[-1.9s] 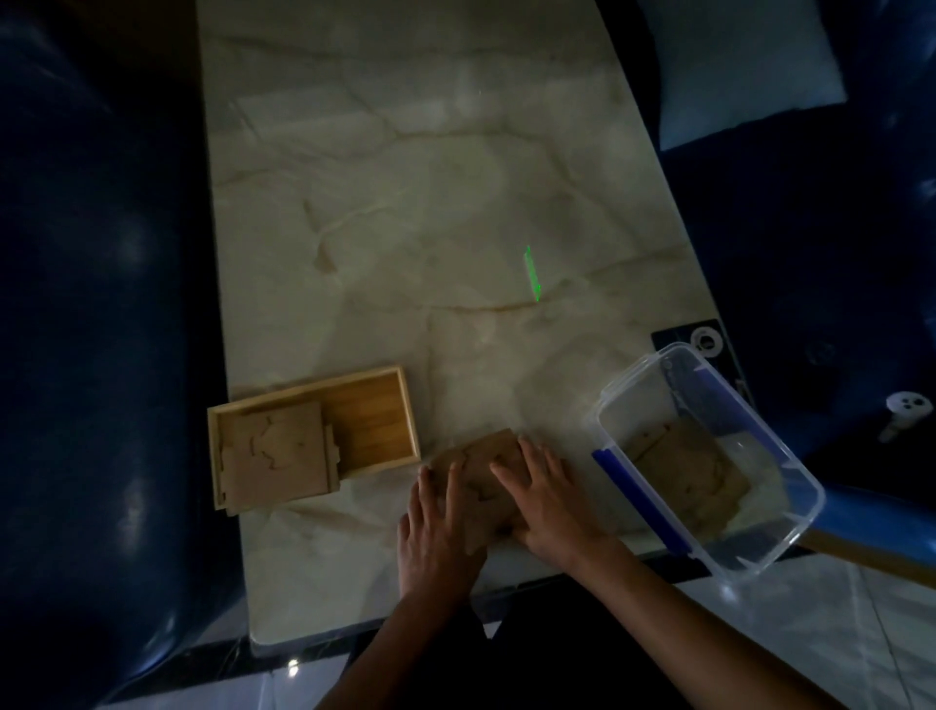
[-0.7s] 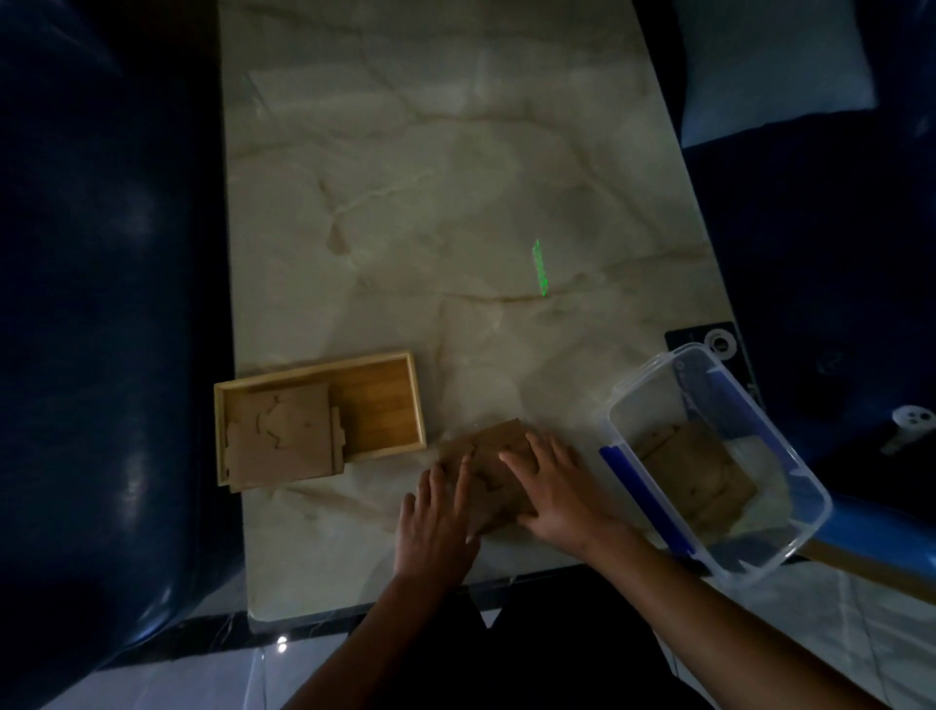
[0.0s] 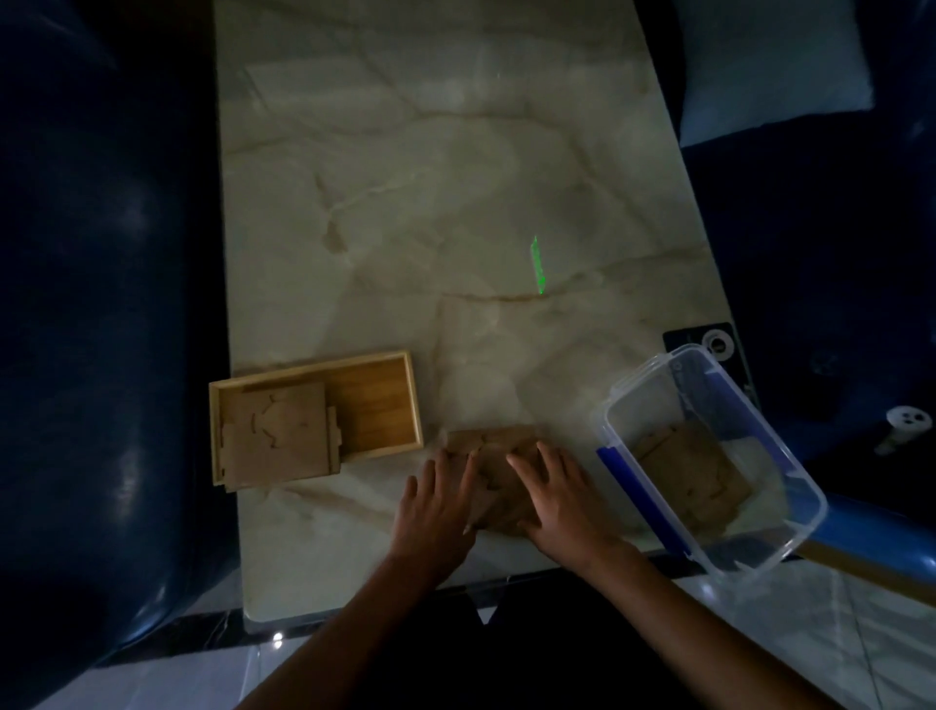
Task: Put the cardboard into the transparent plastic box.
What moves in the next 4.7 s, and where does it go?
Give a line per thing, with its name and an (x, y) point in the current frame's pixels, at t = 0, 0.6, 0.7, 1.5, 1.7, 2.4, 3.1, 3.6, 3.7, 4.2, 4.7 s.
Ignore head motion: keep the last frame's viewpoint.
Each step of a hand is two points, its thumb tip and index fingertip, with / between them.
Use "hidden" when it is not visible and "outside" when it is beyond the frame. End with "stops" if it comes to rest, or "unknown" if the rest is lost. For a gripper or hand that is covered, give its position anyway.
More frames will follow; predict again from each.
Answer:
stack of brown cardboard pieces: (491, 476) (497, 487) (498, 487) (496, 485) (494, 485) (495, 484) (488, 485) (495, 491) (499, 494) (487, 486) (481, 490)
left hand: (476, 554)/(465, 465) (477, 540)/(470, 467) (477, 544)/(469, 469) (482, 530)/(457, 455) (478, 529)/(452, 458) (480, 533)/(457, 457) (474, 478)/(441, 442) (478, 492)/(463, 472) (478, 497)/(462, 478) (466, 501)/(452, 479) (471, 508)/(462, 460)
right hand: (520, 522)/(513, 450) (516, 548)/(522, 469) (519, 552)/(522, 475) (517, 538)/(513, 459) (518, 538)/(512, 459) (523, 534)/(510, 457) (519, 525)/(503, 455) (515, 495)/(546, 426) (520, 475)/(542, 428) (516, 498)/(522, 477) (498, 505)/(500, 468)

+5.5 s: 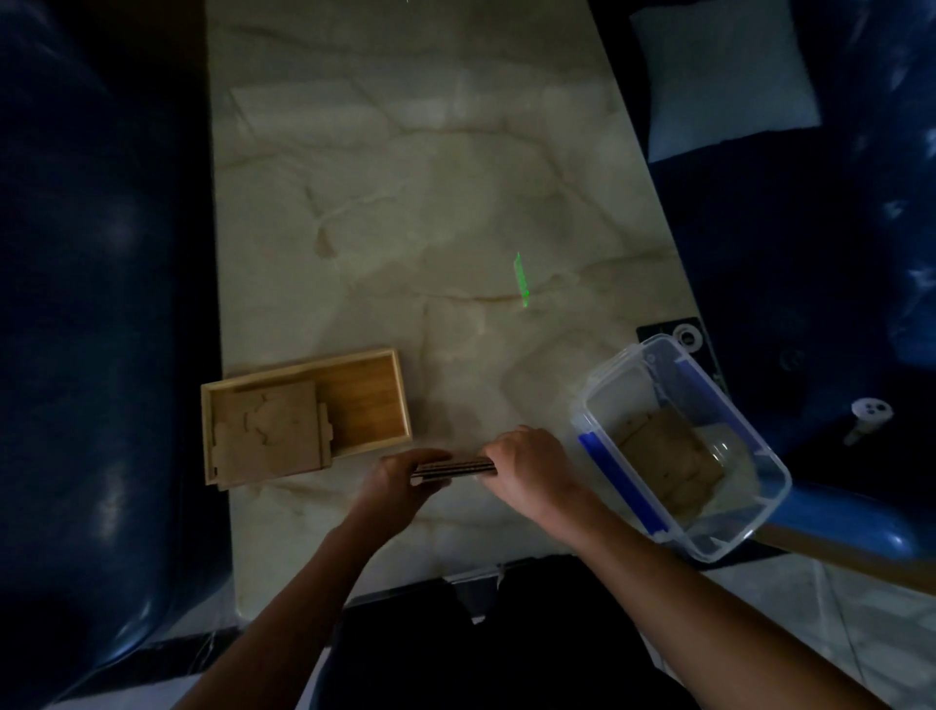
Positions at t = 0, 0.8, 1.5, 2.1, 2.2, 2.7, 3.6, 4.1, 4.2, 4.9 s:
stack of brown cardboard pieces: (453, 470) (486, 479) (508, 473) (589, 502) (613, 505) (702, 481) (681, 467) (676, 466) (677, 467) (686, 471)
left hand: (448, 484)/(450, 453) (460, 488)/(460, 465) (481, 475)/(476, 445) (555, 503)/(557, 480) (573, 499)/(572, 478) (674, 459)/(659, 450) (662, 444)/(649, 439) (655, 446)/(635, 429) (658, 448)/(634, 432) (685, 471)/(655, 422)
right hand: (476, 468)/(493, 463) (498, 460)/(496, 456) (527, 481)/(532, 455) (624, 512)/(615, 485) (642, 514)/(638, 493) (734, 501)/(740, 495) (775, 491)/(766, 492) (772, 494)/(757, 501) stops

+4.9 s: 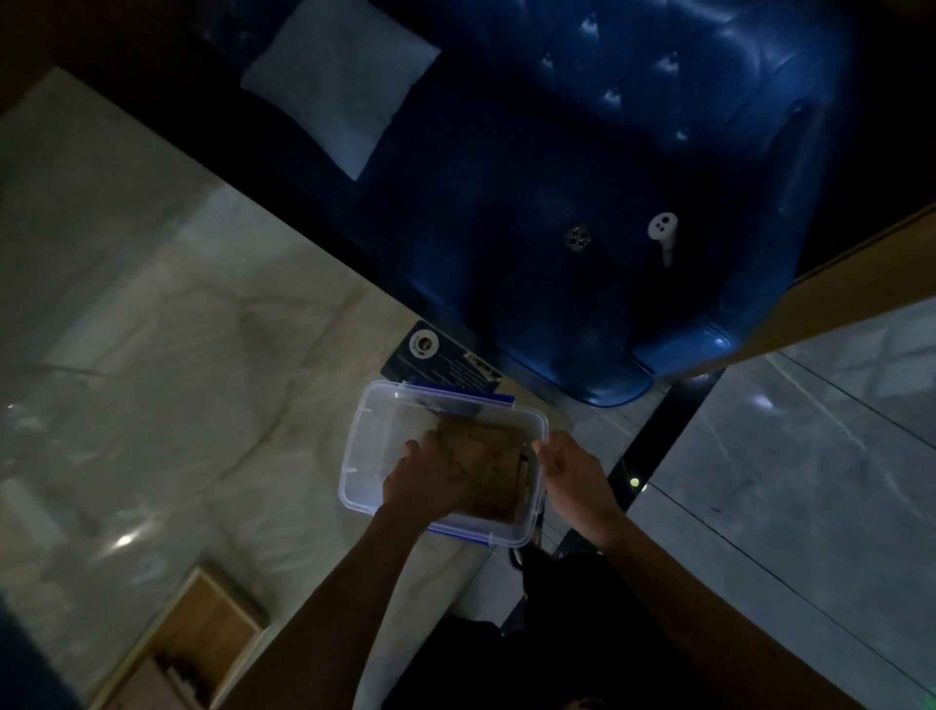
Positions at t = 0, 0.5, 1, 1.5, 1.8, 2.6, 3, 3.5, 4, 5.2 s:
stack of brown cardboard pieces: (152, 689) (152, 689) (152, 689) (152, 689) (152, 689) (152, 689) outside outside outside outside
left hand: (474, 473)/(440, 441) (477, 487)/(435, 430) (437, 557)/(416, 510) outside/(267, 683) outside outside outside outside outside outside
right hand: (536, 440)/(534, 458) (538, 441)/(541, 464) (517, 453)/(547, 412) (362, 615)/(353, 558) outside/(275, 676) outside/(172, 694) outside/(186, 659) outside/(181, 690) outside/(141, 700) outside

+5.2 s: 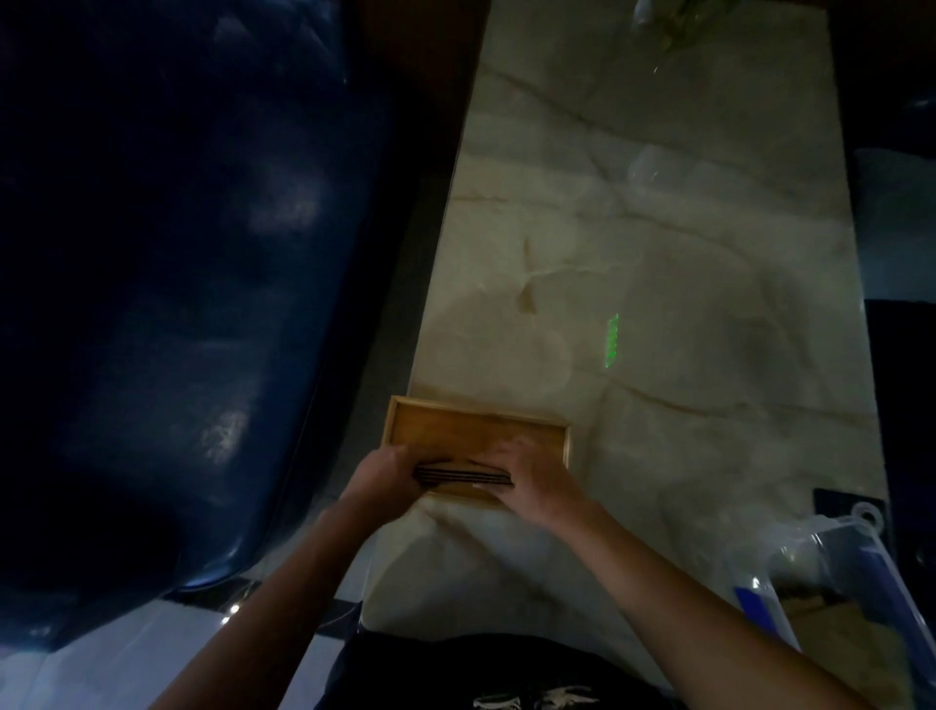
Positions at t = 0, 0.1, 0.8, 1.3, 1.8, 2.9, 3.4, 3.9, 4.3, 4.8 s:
stack of brown cardboard pieces: (462, 474) (463, 465) (460, 537) (492, 544) (535, 545) (834, 631) (915, 676) (910, 696) (896, 693) (878, 685)
left hand: (443, 475)/(450, 458) (443, 474)/(441, 462) (447, 522)/(434, 487) (456, 542)/(460, 528) (492, 541)/(492, 516) (779, 579)/(790, 581) (877, 627)/(874, 613) (865, 639)/(872, 631) (848, 640)/(852, 633) (843, 653)/(818, 603)
right hand: (469, 484)/(467, 459) (469, 480)/(468, 460) (472, 522)/(471, 493) (505, 520)/(513, 497) (559, 561)/(562, 539) (935, 679)/(926, 661) outside outside outside outside

